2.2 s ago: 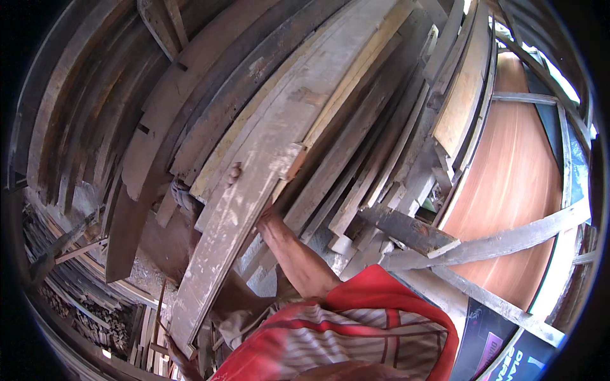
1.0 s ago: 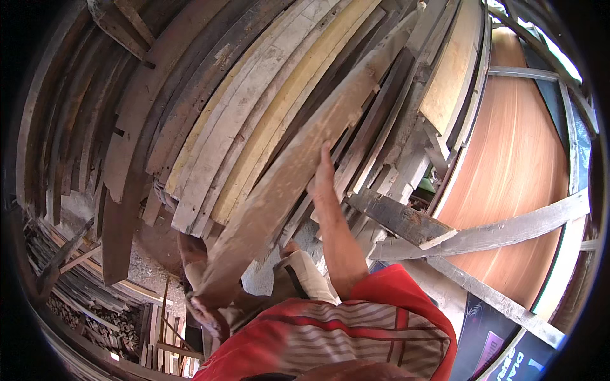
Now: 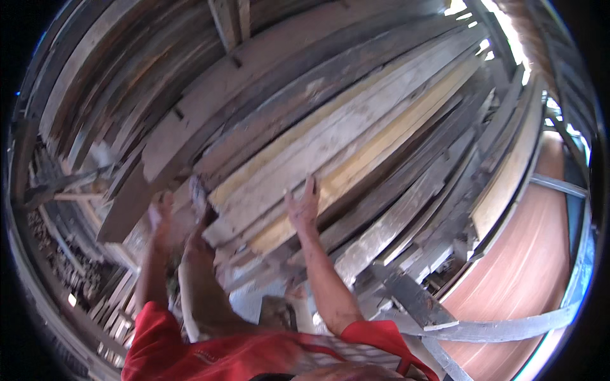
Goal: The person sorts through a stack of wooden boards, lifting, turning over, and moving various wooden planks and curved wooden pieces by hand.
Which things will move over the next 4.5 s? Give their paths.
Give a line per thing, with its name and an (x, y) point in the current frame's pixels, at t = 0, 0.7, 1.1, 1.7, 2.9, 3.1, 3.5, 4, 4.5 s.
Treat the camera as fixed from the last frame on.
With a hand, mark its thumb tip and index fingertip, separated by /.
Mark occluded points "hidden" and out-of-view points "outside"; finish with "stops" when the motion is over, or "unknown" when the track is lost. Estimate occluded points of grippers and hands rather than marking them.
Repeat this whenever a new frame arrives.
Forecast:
notched brown plank with one red face: (253, 65) (241, 83) (292, 122) (360, 172) (371, 139) (368, 150) (367, 168) (380, 171) (379, 164)
left hand: (168, 193)/(168, 194) (157, 163)/(157, 168) (187, 252)/(187, 246) (289, 296)/(283, 287) (278, 264)/(258, 246) (272, 271)/(259, 253) (277, 277)/(273, 256) (298, 290)/(302, 269) (291, 284)/(282, 255)
right hand: (283, 191)/(311, 173) (282, 191)/(315, 170) (295, 185)/(315, 173) (359, 227)/(358, 221) (296, 247)/(301, 247) (292, 245)/(285, 255) (328, 236)/(314, 234) (327, 239)/(331, 233) (326, 244)/(324, 241)

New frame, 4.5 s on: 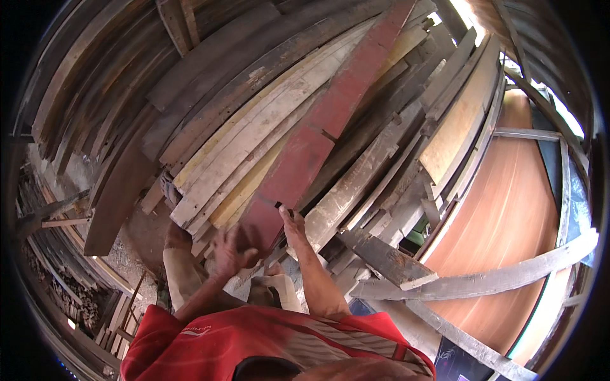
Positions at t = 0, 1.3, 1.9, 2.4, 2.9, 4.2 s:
notched brown plank with one red face: (319, 129) (308, 150) (311, 145) (324, 143) (322, 145) (318, 146)
left hand: (257, 255)/(243, 227) (236, 246)/(220, 225) (235, 243)/(225, 235) (232, 253)/(223, 250) (230, 250)/(220, 243) (234, 251)/(224, 239)
right hand: (282, 211)/(283, 211) (280, 211)/(294, 205) (261, 202)/(282, 200) (283, 198)/(282, 198) (241, 209)/(278, 197) (290, 194)/(286, 197)

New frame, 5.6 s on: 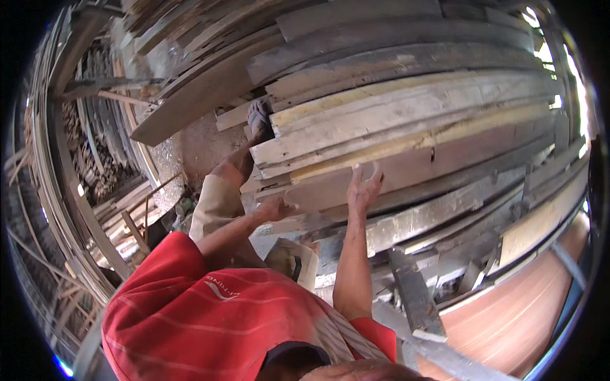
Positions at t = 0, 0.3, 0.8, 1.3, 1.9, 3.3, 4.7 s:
cracked board with a curved cutout: (381, 36) (381, 36) (395, 43) (371, 44) (351, 32) (378, 29) (380, 47)
left hand: (294, 210)/(281, 207) (259, 96)/(260, 101) (270, 64)/(270, 66) (258, 64)/(256, 69) (242, 54)/(233, 52) (245, 64)/(225, 57) (261, 86)/(260, 75)
right hand: (357, 165)/(377, 163) (347, 145)/(384, 141) (351, 155)/(379, 147) (348, 158)/(382, 140) (342, 142)/(378, 138) (367, 10)/(389, 26) (349, 154)/(377, 152)

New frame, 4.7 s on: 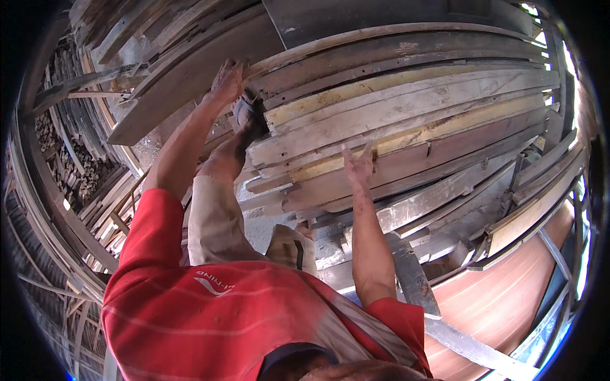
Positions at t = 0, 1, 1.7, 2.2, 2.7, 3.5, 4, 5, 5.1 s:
cracked board with a curved cutout: (376, 33) (417, 129) (420, 131) (416, 132) (411, 136) (423, 150) (412, 172) (420, 167) (418, 172)
left hand: (243, 81)/(240, 69) (323, 220)/(339, 202) (330, 210)/(311, 193) (335, 203)/(320, 195) (338, 202)/(320, 202) (334, 226)/(332, 214) (342, 239)/(342, 232) (352, 243)/(345, 235) (347, 247)/(341, 240)
right hand: (344, 148)/(370, 143) (397, 165)/(406, 167) (388, 170)/(394, 177) (391, 172)/(391, 179) (390, 172)/(388, 178) (400, 186)/(390, 175) (405, 192)/(392, 177) (405, 192)/(390, 176) (402, 194)/(386, 176)

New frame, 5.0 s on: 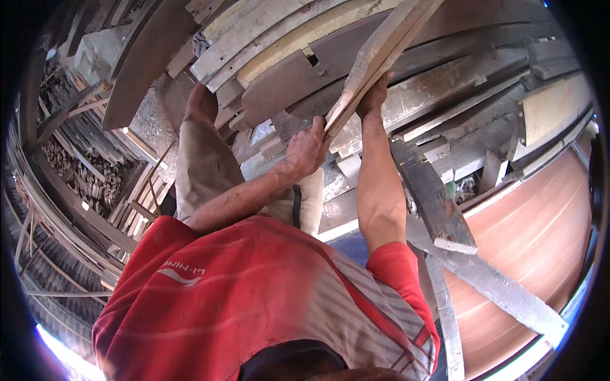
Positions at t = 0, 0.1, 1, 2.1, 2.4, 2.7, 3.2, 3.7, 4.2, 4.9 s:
cracked board with a curved cutout: (396, 33) (389, 33) (291, 24) (462, 339) (454, 331) (456, 352) (457, 356) (458, 290) (471, 243) (466, 209)
left hand: (328, 142)/(317, 132) (319, 145)/(308, 136) (191, 235)/(177, 212) outside/(361, 365) outside/(374, 356) (387, 377)/(390, 344) outside/(393, 372) (396, 332)/(401, 325) (392, 331)/(403, 313) (446, 198)/(431, 188)
right hand: (392, 74)/(371, 63) (384, 72)/(361, 58) (275, 119)/(233, 105) (481, 298)/(472, 282) (441, 321)/(445, 305) (428, 359)/(447, 329) outside/(449, 359) (406, 336)/(426, 322) (413, 331)/(417, 319) (415, 332)/(415, 316)

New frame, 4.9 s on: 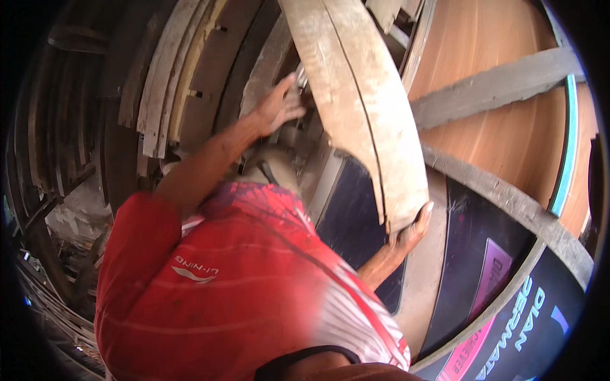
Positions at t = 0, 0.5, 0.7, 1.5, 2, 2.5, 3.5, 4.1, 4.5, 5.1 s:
cracked board with a curved cutout: (348, 71) (363, 99) (369, 90) (377, 59) (377, 57) (375, 59) (395, 51) (390, 44) (392, 44) (382, 25)
left hand: (296, 77)/(304, 86) (329, 75)/(337, 77) (335, 58)/(335, 66) (372, 36)/(356, 46) (375, 33)/(355, 44) (377, 32)/(355, 43) (417, 19)/(386, 29) (418, 18)/(391, 39) (413, 18)/(378, 37) (413, 28)/(369, 24)
right hand: (433, 207)/(423, 194) (435, 203)/(422, 186) (441, 195)/(427, 178) (442, 184)/(429, 167) (441, 183)/(429, 167) (441, 184)/(430, 170) (436, 184)/(426, 166) (437, 186)/(430, 167) (439, 185)/(430, 168) (441, 184)/(434, 168)

